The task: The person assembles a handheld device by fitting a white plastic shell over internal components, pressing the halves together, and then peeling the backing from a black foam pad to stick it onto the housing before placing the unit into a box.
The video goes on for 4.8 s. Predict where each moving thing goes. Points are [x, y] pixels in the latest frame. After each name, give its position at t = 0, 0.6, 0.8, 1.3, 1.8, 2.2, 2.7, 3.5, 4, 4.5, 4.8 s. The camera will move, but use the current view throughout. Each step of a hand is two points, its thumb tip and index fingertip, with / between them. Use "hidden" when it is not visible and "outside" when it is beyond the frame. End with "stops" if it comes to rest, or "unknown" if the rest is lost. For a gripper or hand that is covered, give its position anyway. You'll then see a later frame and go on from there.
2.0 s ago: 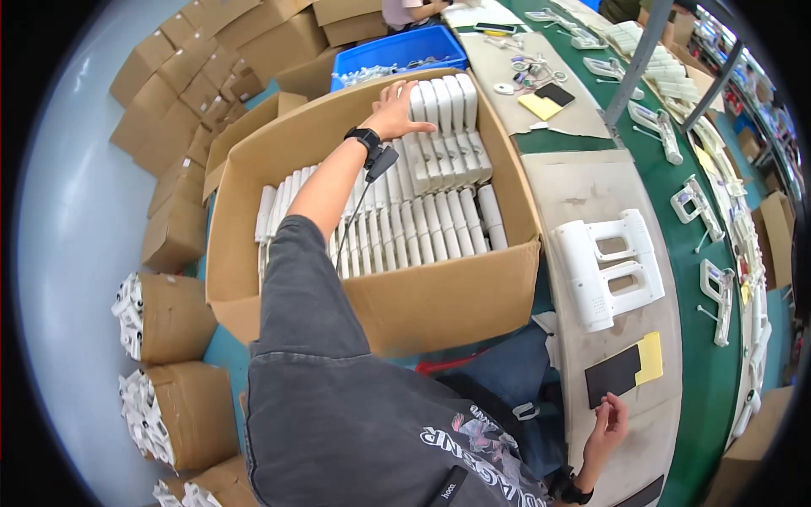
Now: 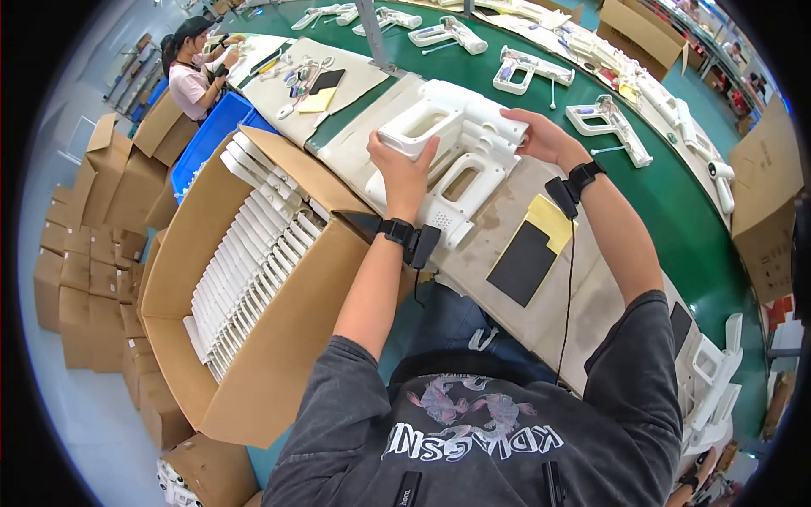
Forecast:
stack of white plastic shells: [264, 165] [264, 165] [264, 165] [264, 165] [264, 165] [264, 165] [264, 165] [271, 170] [209, 162] [299, 199] [398, 183]
left hand: [436, 139]/[372, 131] [443, 150]/[376, 130] [440, 166]/[378, 138] [434, 189]/[365, 170] [434, 185]/[374, 175] [439, 190]/[379, 168] [256, 166]/[222, 140] [264, 156]/[235, 133] [214, 164]/[162, 125] [315, 282]/[216, 250] [356, 346]/[310, 269]
right hand: [503, 111]/[496, 119] [501, 117]/[491, 125] [502, 122]/[497, 125] [491, 144]/[493, 108] [489, 144]/[496, 108] [496, 139]/[500, 101] [551, 150]/[548, 105] [594, 240]/[592, 194] [336, 182]/[308, 226] [300, 178]/[267, 189] [408, 238]/[382, 207]

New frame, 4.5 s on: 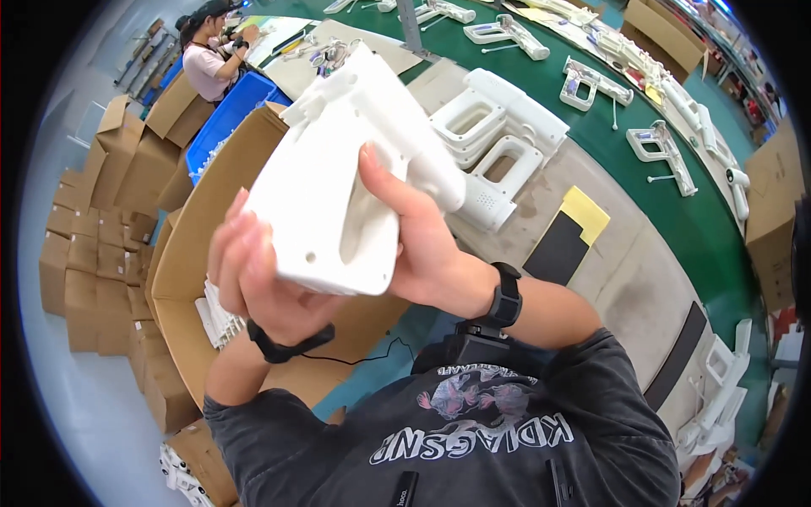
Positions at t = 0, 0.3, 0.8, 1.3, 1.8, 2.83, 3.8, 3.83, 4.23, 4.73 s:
stack of white plastic shells: [498, 112] [498, 112] [498, 112] [498, 112] [498, 112] [498, 112] [475, 91] [474, 89] [453, 65] [435, 56]
stack of white plastic shells: [352, 171] [448, 166] [490, 183] [471, 169] [472, 152] [478, 156] [473, 144] [471, 141] [447, 110] [427, 96]
interlocked pile of white plastic shells: [499, 175] [499, 175] [499, 175] [499, 175] [499, 175] [499, 175] [484, 207] [481, 205] [461, 170] [436, 141]
left hand: [374, 260]/[268, 217] [410, 329]/[362, 247] [508, 203]/[438, 181] [472, 183]/[432, 188] [437, 179]/[412, 174] [449, 180]/[414, 162] [443, 179]/[415, 168] [441, 176]/[413, 165] [414, 136]/[393, 131] [437, 156]/[417, 147]
right hand: [365, 147]/[317, 158] [474, 217]/[438, 186] [536, 204]/[504, 191] [508, 173]/[482, 168] [543, 89]/[539, 77] [522, 138]/[514, 110] [561, 126]/[546, 121] [559, 124]/[544, 119] [532, 96]/[519, 94] [538, 84]/[526, 85]

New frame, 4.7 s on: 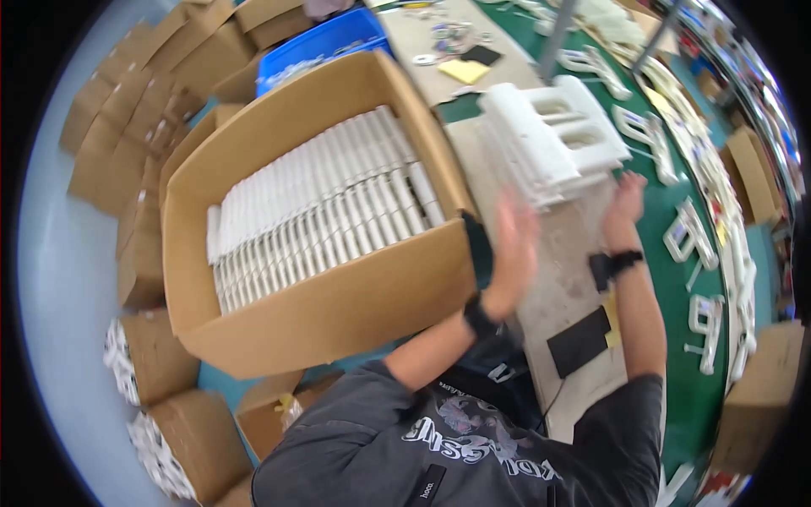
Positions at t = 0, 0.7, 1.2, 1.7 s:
left hand: [537, 213]/[516, 186] [410, 225]/[432, 193] [408, 218]/[438, 201] [405, 207]/[430, 200]
right hand: [639, 176]/[627, 169] [687, 342]/[684, 329] [658, 403]/[654, 394] [649, 416]/[647, 406]

